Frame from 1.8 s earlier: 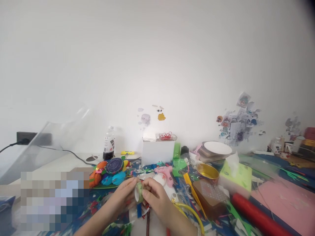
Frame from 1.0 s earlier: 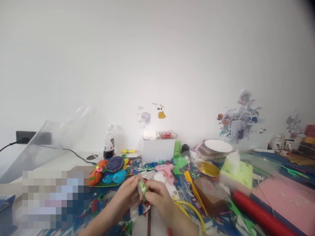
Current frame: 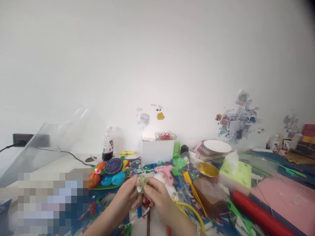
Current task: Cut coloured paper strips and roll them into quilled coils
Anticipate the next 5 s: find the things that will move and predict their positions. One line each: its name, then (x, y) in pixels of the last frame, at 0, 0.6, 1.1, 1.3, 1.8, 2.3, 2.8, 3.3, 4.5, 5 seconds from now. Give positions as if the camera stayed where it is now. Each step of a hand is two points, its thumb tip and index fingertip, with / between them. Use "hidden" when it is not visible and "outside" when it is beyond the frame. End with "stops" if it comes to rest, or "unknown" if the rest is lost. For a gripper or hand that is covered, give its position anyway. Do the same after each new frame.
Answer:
small green tape roll: (141, 184) (142, 181) (146, 179) (144, 184) (144, 180) (144, 181) (144, 180) (145, 182) (142, 184) (146, 185)
left hand: (140, 174)/(141, 188) (141, 174)/(143, 188) (144, 178)/(141, 192) (146, 179)/(144, 193) (146, 178)/(145, 196) (146, 177)/(144, 195) (147, 179)/(144, 195) (146, 182)/(145, 192) (138, 180)/(143, 172) (143, 183)/(149, 180)
right hand: (144, 185)/(137, 188) (142, 184)/(138, 189) (151, 173)/(148, 186) (149, 175)/(147, 190) (144, 179)/(145, 192) (144, 181)/(143, 190) (143, 184)/(144, 191) (146, 183)/(148, 191) (141, 196)/(141, 200) (146, 185)/(147, 195)

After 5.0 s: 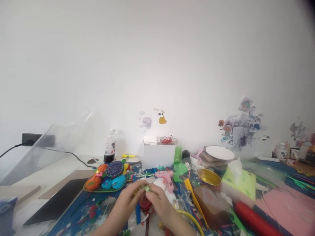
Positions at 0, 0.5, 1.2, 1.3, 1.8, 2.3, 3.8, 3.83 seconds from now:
left hand: (144, 188)/(149, 184) (92, 167)/(91, 171) (130, 175)/(129, 179) (137, 179)/(140, 179) (142, 184)/(146, 178) (141, 184)/(145, 180) (140, 193)/(150, 181) (140, 192)/(150, 181)
right hand: (146, 190)/(147, 200) (149, 183)/(145, 197) (148, 184)/(144, 198) (146, 186)/(143, 197) (146, 194)/(140, 183) (147, 195)/(140, 184) (148, 191)/(150, 202) (148, 191)/(150, 202)

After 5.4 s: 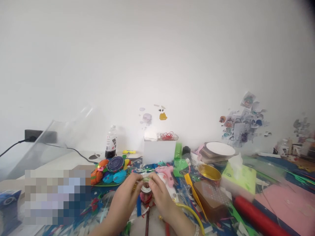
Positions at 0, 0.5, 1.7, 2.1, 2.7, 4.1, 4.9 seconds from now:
small green tape roll: (146, 185) (146, 189) (160, 180) (158, 179) hidden hidden hidden
thin white strip: hidden (144, 179) (149, 173) (147, 174) (147, 180) (150, 170) (148, 171)
left hand: (142, 181)/(143, 183) (145, 178)/(141, 189) (140, 172)/(132, 186) (141, 175)/(133, 186) (145, 183)/(149, 183) (144, 193)/(151, 192) (144, 195)/(149, 190)
right hand: (150, 178)/(146, 188) (150, 177)/(147, 179) (168, 178)/(163, 179) (164, 182)/(159, 184) (151, 178)/(145, 178) (155, 193)/(148, 194) (154, 195)/(148, 198)

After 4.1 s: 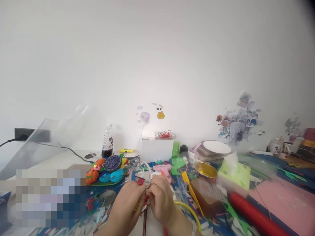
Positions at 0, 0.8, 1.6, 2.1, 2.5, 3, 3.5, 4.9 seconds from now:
thin white strip: (147, 168) (146, 169) (137, 161) (136, 160) (137, 159) (131, 157) (137, 180) (142, 181)
left hand: (142, 191)/(148, 191) (141, 194)/(147, 189) (141, 191)/(145, 184) (139, 185)/(142, 186) (137, 184)/(140, 185) (132, 177)/(134, 178) unknown
right hand: (153, 192)/(146, 193) (151, 193)/(146, 197) (152, 189)/(146, 189) (147, 181)/(145, 188) (141, 178)/(144, 186) (143, 180)/(146, 187) (144, 179)/(143, 182) (146, 179)/(146, 185)

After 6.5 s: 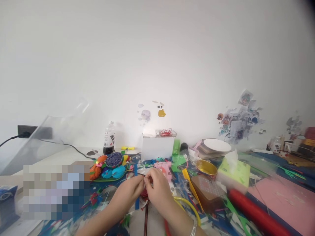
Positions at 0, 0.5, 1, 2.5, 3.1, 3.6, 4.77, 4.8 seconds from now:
left hand: (144, 180)/(140, 191) (145, 179)/(144, 190) (143, 179)/(141, 190) (141, 184)/(140, 194) (143, 179)/(141, 190) (145, 177)/(144, 186) (143, 171)/(144, 179) (143, 171)/(144, 179)
right hand: (148, 179)/(146, 181) (147, 176)/(143, 179) (146, 179)/(140, 184) (147, 184)/(147, 191) (152, 177)/(149, 182) (152, 171)/(147, 173) (144, 181)/(140, 184) (144, 181)/(140, 185)

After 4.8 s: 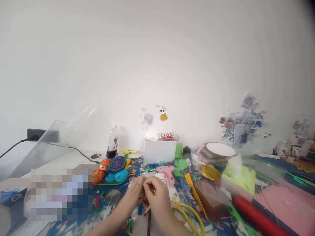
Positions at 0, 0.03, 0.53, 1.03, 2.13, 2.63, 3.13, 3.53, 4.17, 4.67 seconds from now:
left hand: (146, 175)/(147, 183) (146, 175)/(147, 183) (138, 170)/(148, 178) unknown
right hand: (147, 185)/(143, 189) (147, 185)/(143, 189) (144, 188)/(139, 193) (144, 186)/(142, 185) (148, 184)/(143, 177) (148, 185)/(145, 177) (161, 174)/(159, 170) (162, 180)/(161, 180) (165, 180)/(161, 183) (163, 178)/(162, 176)

